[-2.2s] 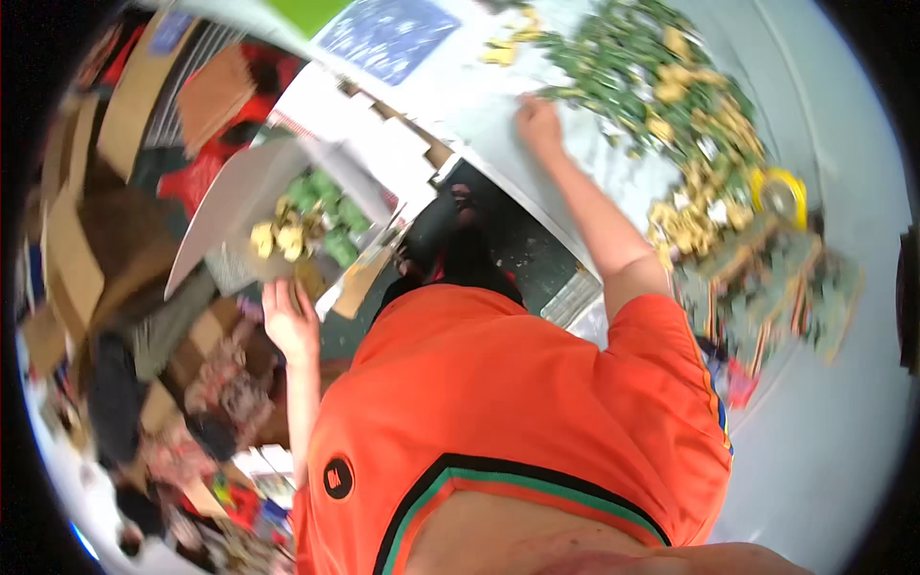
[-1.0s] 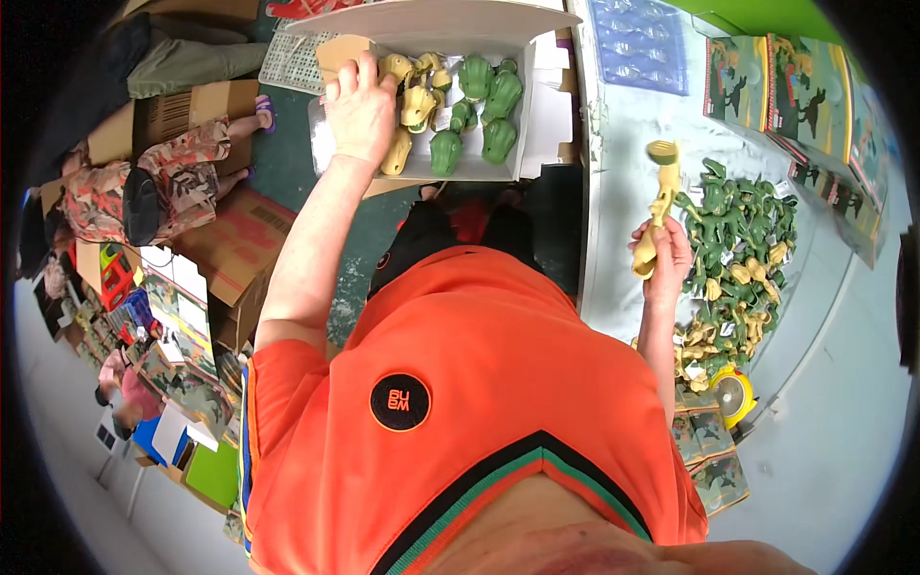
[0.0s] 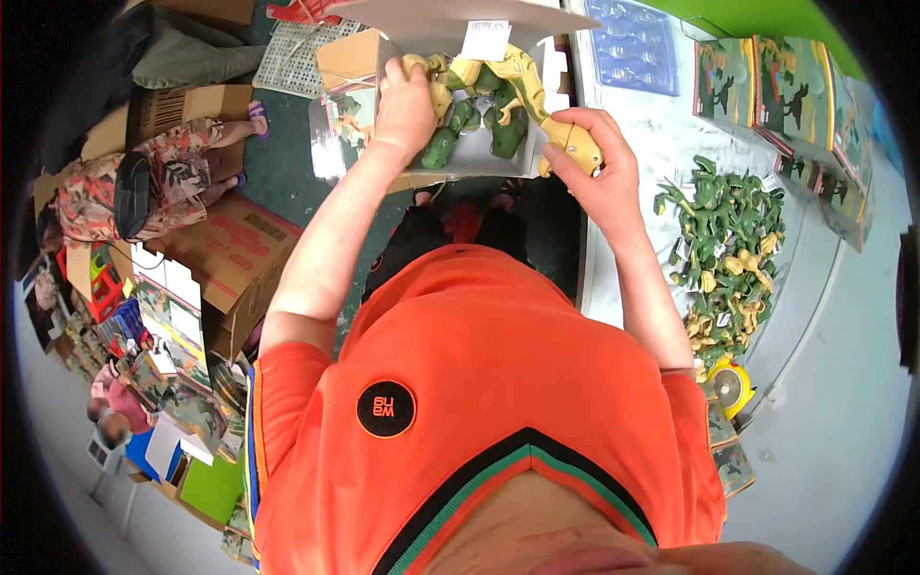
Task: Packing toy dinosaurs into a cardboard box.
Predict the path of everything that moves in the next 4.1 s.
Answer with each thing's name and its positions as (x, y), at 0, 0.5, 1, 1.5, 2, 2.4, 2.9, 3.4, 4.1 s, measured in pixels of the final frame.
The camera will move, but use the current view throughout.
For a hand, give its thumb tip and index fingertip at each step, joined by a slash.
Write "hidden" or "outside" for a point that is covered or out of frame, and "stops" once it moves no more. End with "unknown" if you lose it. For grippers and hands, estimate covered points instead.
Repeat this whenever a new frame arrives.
yellow toy dinosaur: (540, 109) (459, 60) (410, 47) (398, 56) (398, 47) (361, 8) (362, 7) (391, 38) hidden
printed cardboard box with white interior: (463, 101) (463, 101) (463, 101) (463, 101) (463, 101) (463, 101) (392, 11) (377, 18) (375, 19)
left hand: (422, 99)/(418, 72) (484, 123)/(466, 78) (493, 115)/(480, 76) (491, 114)/(478, 77) (477, 106)/(470, 66) (405, 98)/(422, 63) (314, 50)/(311, 35) (307, 58)/(306, 39) (300, 62)/(300, 43)
right hand: (552, 148)/(558, 120) (492, 102)/(488, 76) (451, 93)/(447, 75) (439, 85)/(441, 77) (418, 70)/(417, 55) (383, 23)/(388, 14) (367, 14)/outside (356, 7)/outside (349, 28)/(356, 25)

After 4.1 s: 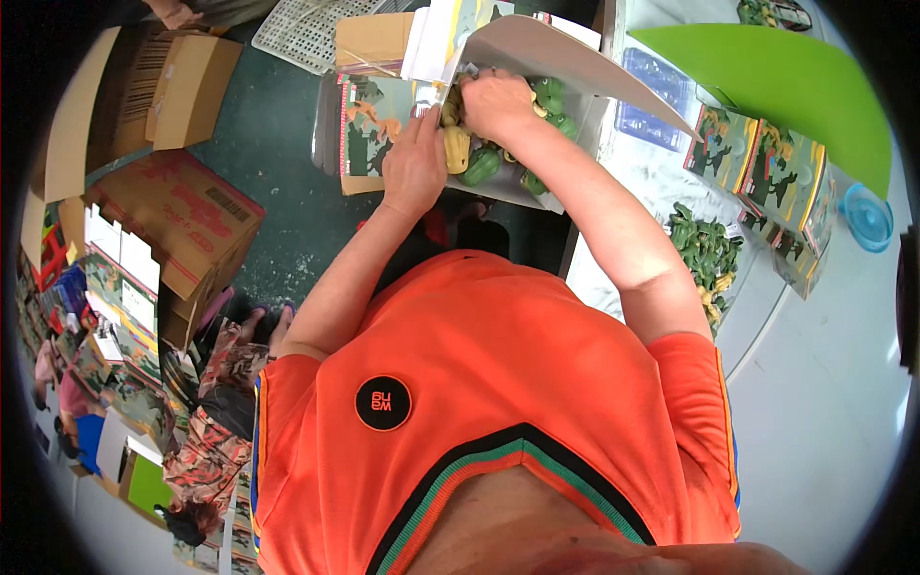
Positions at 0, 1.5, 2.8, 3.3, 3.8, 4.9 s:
yellow toy dinosaur: (453, 112) (453, 112) hidden (407, 122) (418, 124) (433, 93)
printed cardboard box with white interior: (517, 122) (504, 119) stops
left hand: (440, 133)/(436, 109) (433, 135)/(425, 107) (493, 144)/(503, 136) (473, 153)/(494, 146) (456, 145)/(503, 132) (444, 153)/(452, 138)
right hand: (471, 98)/(469, 90) (563, 150)/(560, 135) (454, 187)/(462, 176) (470, 194)/(478, 177) (481, 191)/(485, 187) (450, 158)/(433, 130)

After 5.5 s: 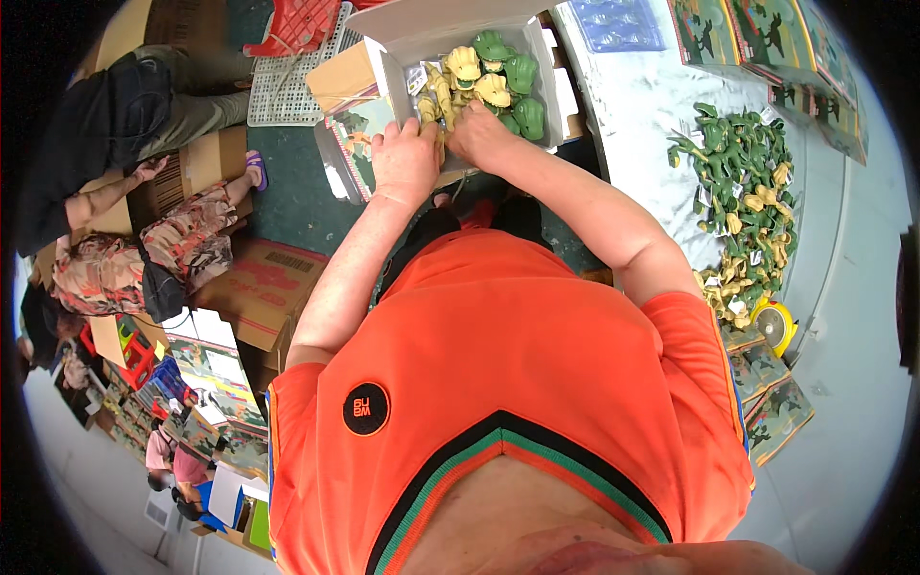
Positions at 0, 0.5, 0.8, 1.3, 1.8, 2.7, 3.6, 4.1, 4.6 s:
yellow toy dinosaur: (440, 109) (437, 105) (441, 111) (439, 106) (440, 108) (446, 120) (433, 130) (422, 151) (408, 150)
left hand: (432, 146)/(432, 129) (433, 144)/(428, 129) (437, 162)/(430, 135) (439, 169)/(434, 145) (432, 172)/(430, 141) (435, 176)/(440, 142) (427, 154)/(435, 138) (391, 137)/(403, 119) (403, 115)/(419, 87)
right hand: (463, 143)/(467, 144) (456, 133)/(448, 127) (456, 136)/(457, 131) (446, 142)/(452, 142) (447, 141)/(451, 137) (449, 135)/(453, 130) (430, 110)/(434, 102) (419, 112)/(430, 99) (411, 99)/(435, 86)

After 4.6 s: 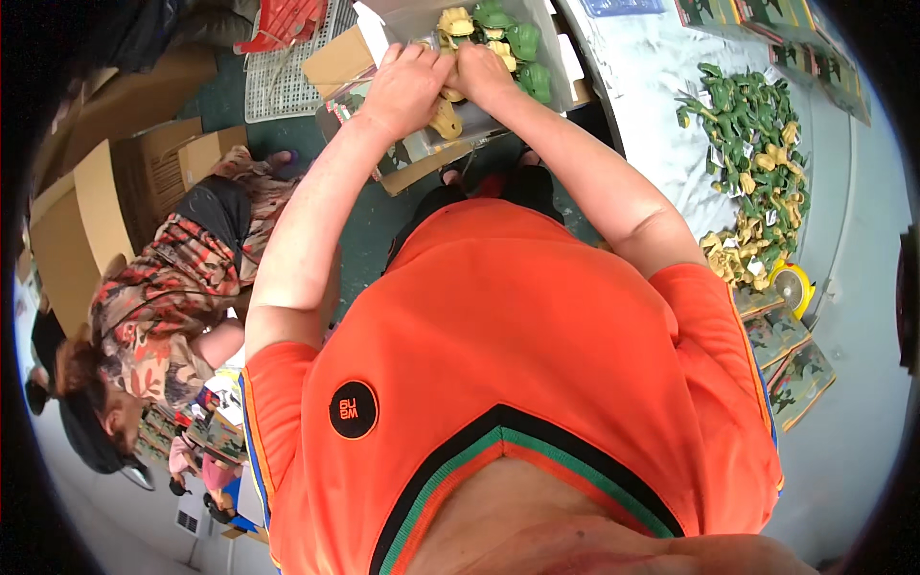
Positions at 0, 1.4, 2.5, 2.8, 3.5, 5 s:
yellow toy dinosaur: (500, 56) (500, 56) (492, 79) (486, 77) (473, 93) (479, 107)
yellow toy dinosaur: (446, 118) (443, 125) (464, 134) stops
left hand: (439, 86)/(453, 59) (413, 102)/(440, 81) (436, 103)/(442, 89) (436, 103)/(448, 83) (444, 91)/(449, 83) (443, 148)/(423, 117)
right hand: (440, 74)/(461, 61) (440, 148)/(449, 125) (483, 109)/(483, 102) (479, 95)/(483, 84) (477, 91)/(473, 81) (486, 76)/(478, 65)

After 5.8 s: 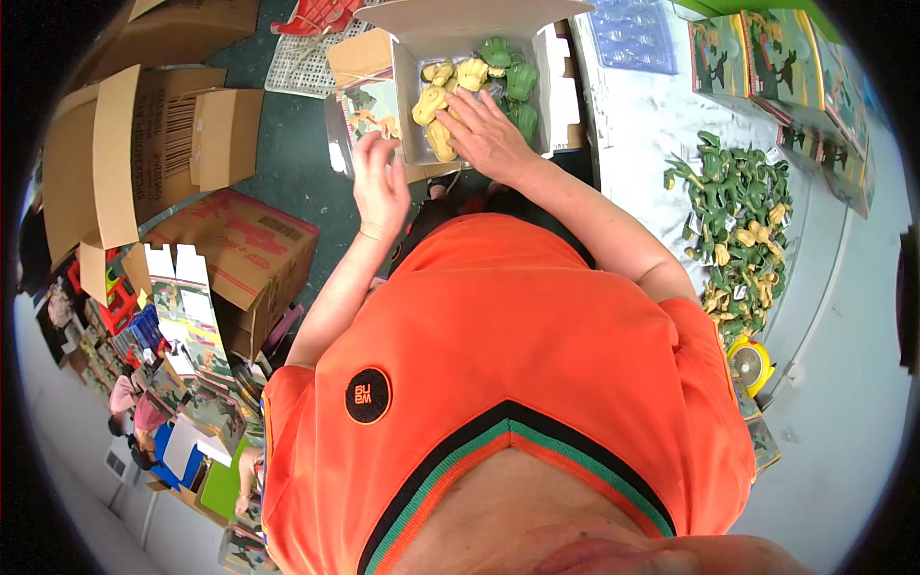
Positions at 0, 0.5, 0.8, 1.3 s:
left hand: (399, 159)/(399, 140) (405, 117)/(395, 99) (433, 124)/(412, 85) (428, 83)/(425, 78)
right hand: (453, 138)/(440, 110) (405, 105)/(416, 94) (442, 100)/(448, 86) (525, 87)/(524, 61)

